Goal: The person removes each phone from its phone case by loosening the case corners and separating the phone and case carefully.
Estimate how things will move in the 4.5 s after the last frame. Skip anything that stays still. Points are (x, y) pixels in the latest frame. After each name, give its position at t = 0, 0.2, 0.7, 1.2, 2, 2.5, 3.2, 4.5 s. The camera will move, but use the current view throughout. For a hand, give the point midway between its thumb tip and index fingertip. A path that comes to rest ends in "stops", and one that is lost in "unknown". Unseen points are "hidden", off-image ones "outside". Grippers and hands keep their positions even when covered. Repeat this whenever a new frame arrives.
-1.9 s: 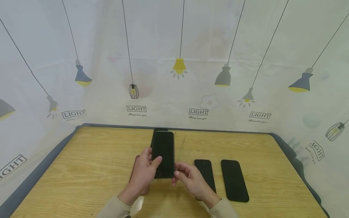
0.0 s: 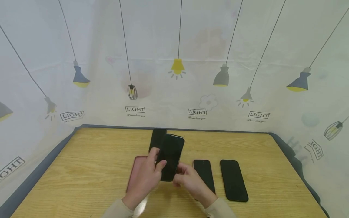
black phone case: (170, 158) (169, 158) (168, 158) (166, 160) (164, 159) (167, 159) (166, 159) (159, 165)
right hand: (171, 171) (171, 171) (170, 172) (170, 172) (174, 174) (173, 172) (174, 172) (180, 170)

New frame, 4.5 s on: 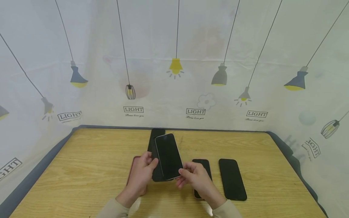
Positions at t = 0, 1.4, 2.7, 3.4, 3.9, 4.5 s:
black phone with silver edge: (169, 156) (183, 145) (179, 143) stops
black phone case: (158, 165) (164, 171) (162, 177) (162, 178) (163, 180) (165, 181)
left hand: (159, 155) (160, 166) (157, 172) (158, 173) (159, 174) (162, 174)
right hand: (179, 169) (188, 156) (183, 152) (182, 152) (183, 154) (187, 152)

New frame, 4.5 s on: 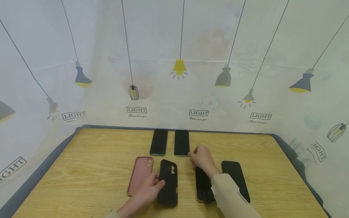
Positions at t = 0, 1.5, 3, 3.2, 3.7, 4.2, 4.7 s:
black phone case: (168, 182) (175, 186) (179, 186) stops
left hand: (165, 175) (165, 178) (193, 184) (196, 184) (199, 184) (199, 179) (199, 173)
right hand: (190, 153) (199, 158) (213, 164) (214, 162) (213, 161) (212, 164) (214, 168)

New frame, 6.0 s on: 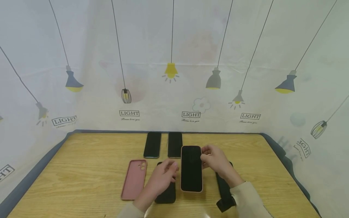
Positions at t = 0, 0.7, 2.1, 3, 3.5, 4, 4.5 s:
black phone: (191, 168) (184, 166) (184, 167) (184, 168) (184, 167) (180, 162) (174, 154)
pink phone case: (191, 169) (184, 167) (184, 167) (184, 168) (184, 168) (180, 163) (173, 156)
left hand: (178, 160) (180, 168) (180, 170) (180, 169) (179, 169) (176, 164) (170, 158)
right hand: (200, 152) (194, 150) (193, 148) (195, 149) (194, 146) (188, 145) (181, 154)

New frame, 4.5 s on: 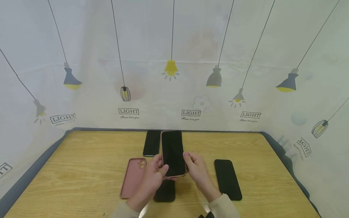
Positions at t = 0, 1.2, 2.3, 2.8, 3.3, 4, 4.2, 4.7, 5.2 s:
right hand: (181, 153) (180, 158) (181, 158) (180, 156) (183, 159) (179, 167) (184, 161) (182, 158) (181, 160)

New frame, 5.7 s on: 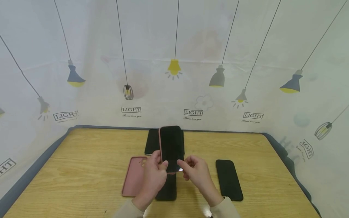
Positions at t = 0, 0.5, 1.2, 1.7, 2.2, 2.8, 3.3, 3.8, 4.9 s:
black phone: (172, 149) (173, 151) (174, 150) (180, 149) (188, 145) (198, 142) (202, 142) (201, 145) (199, 144)
pink phone case: (170, 150) (171, 152) (168, 153) (166, 153) (174, 158) (179, 163) (184, 167) (186, 171) (188, 172)
left hand: (168, 154) (169, 156) (171, 156) (170, 156) (171, 160) (175, 165) (180, 171) (183, 174) (184, 175)
right hand: (180, 161) (181, 165) (183, 160) (189, 157) (197, 153) (205, 149) (209, 148) (207, 150) (203, 155)

